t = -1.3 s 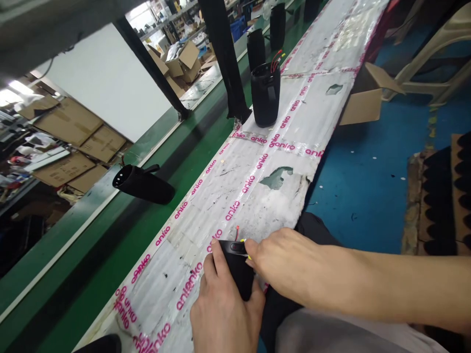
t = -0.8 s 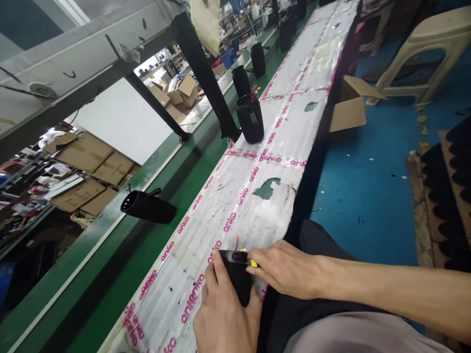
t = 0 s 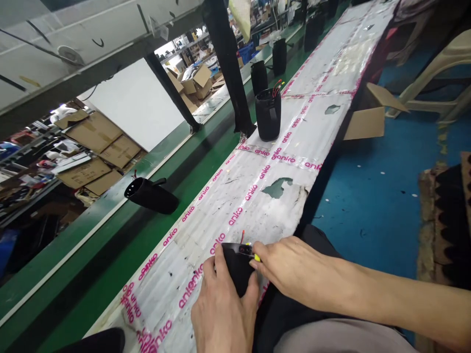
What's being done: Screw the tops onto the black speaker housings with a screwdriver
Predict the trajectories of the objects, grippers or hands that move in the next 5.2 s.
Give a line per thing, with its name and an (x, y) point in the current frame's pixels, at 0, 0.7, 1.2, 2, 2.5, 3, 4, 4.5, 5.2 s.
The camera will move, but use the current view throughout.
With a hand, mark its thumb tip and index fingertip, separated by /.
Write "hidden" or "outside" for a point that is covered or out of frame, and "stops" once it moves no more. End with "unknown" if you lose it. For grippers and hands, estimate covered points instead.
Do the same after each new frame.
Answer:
yellow and black utility knife: (256, 258) (255, 257) (212, 257) (212, 268) (214, 266) (211, 264) (229, 257) (235, 233) (239, 227)
black speaker housing: (238, 273) (233, 295) (217, 289) (208, 285) (211, 281) (211, 282) (198, 292) (105, 306) (104, 308)
left hand: (244, 270)/(219, 247) (237, 273)/(216, 244) (213, 278)/(186, 254) (195, 270)/(166, 261) (194, 268)/(165, 258) (197, 269)/(166, 258) (161, 280)/(144, 273) (107, 285)/(34, 326) (129, 227)/(92, 229)
right hand: (258, 263)/(261, 261) (257, 261)/(261, 259) (210, 260)/(213, 259) (224, 267)/(220, 275) (230, 261)/(222, 272) (238, 269)/(224, 272) (229, 260)/(221, 252) (237, 240)/(233, 227) (236, 234)/(234, 224)

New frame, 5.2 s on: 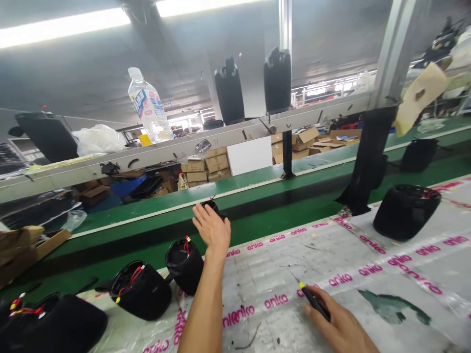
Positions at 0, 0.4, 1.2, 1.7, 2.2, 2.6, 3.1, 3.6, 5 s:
yellow and black utility knife: (311, 297) (312, 290) (341, 320) (330, 328) (322, 327) (316, 326) (346, 334) (328, 339) (340, 280)
black speaker housing: (211, 210) (218, 217) (304, 319) (304, 315) (305, 313) (306, 314) (293, 314) (298, 325) hidden
left hand: (224, 219)/(209, 206) (225, 219)/(219, 216) (292, 331)/(278, 278) (290, 324)/(279, 275) (293, 325)/(280, 277) (292, 325)/(278, 276) (275, 326)/(267, 277) (285, 338)/(271, 288) unknown
right hand: (307, 302)/(302, 288) (309, 292)/(302, 284) (355, 348)/(343, 313) outside/(335, 333) unknown

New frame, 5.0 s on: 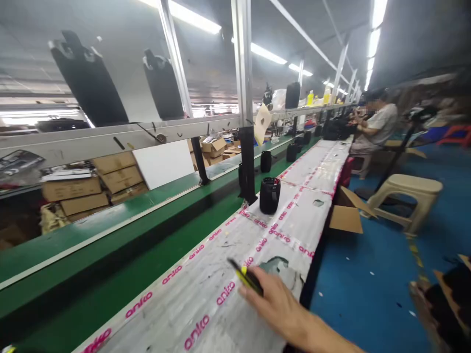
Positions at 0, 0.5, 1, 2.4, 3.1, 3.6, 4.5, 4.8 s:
yellow and black utility knife: (247, 277) (265, 188) (277, 277) (239, 339) (232, 334) stops
black speaker housing: (270, 195) (267, 200) (232, 341) outside outside outside outside outside
right hand: (244, 282)/(246, 275) (267, 195)/(268, 191) (263, 304)/(258, 281) outside/(247, 347) (244, 349)/(244, 348) (235, 351)/(241, 352) stops

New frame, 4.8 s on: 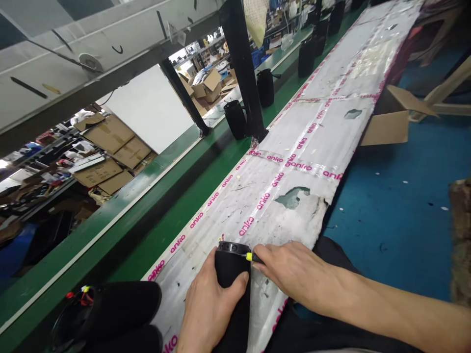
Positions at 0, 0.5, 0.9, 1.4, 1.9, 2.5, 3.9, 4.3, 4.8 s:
black speaker housing: (233, 286) (233, 281) (234, 286) (237, 287) (239, 287) (239, 283) (235, 272) stops

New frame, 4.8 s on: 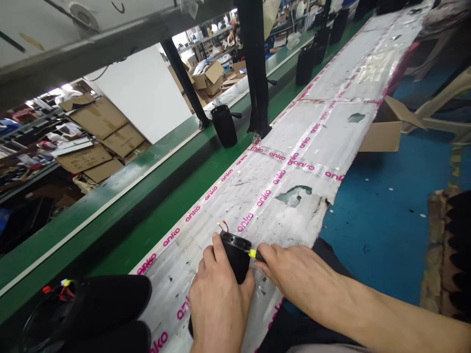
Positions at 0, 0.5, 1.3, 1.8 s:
yellow and black utility knife: (255, 254) (256, 251) (265, 250) (267, 253)
black speaker housing: (234, 267) (231, 266) (244, 270) (245, 270)
left hand: (241, 262)/(215, 234) (240, 264)/(214, 236) (255, 267)/(225, 239) (255, 267)/(225, 239)
right hand: (258, 262)/(265, 260) (261, 261)/(266, 259) (272, 257)/(278, 258) (272, 262)/(280, 262)

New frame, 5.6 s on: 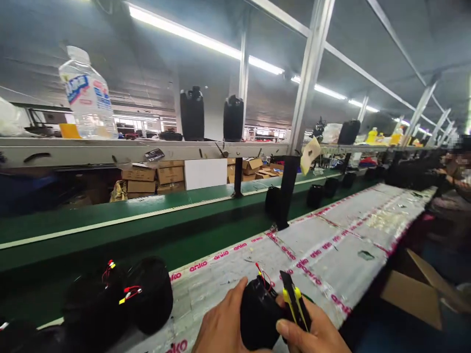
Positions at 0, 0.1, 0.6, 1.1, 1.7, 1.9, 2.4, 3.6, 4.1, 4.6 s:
yellow and black utility knife: hidden (294, 305) (277, 337) (276, 336) (272, 331) (302, 314) (278, 331) (282, 340) (254, 324) (249, 321)
black speaker housing: (259, 314) (260, 316) (250, 328) (252, 328) (249, 324) (249, 319) (256, 328) (234, 315) (235, 320) (235, 320)
left hand: (251, 348)/(243, 280) (256, 351)/(246, 280) (245, 338)/(240, 291) (247, 339)/(240, 291) (252, 335)/(239, 292) (255, 332)/(238, 290) (258, 334)/(246, 290) (231, 324)/(229, 279) (232, 328)/(231, 284) (233, 329)/(229, 283)

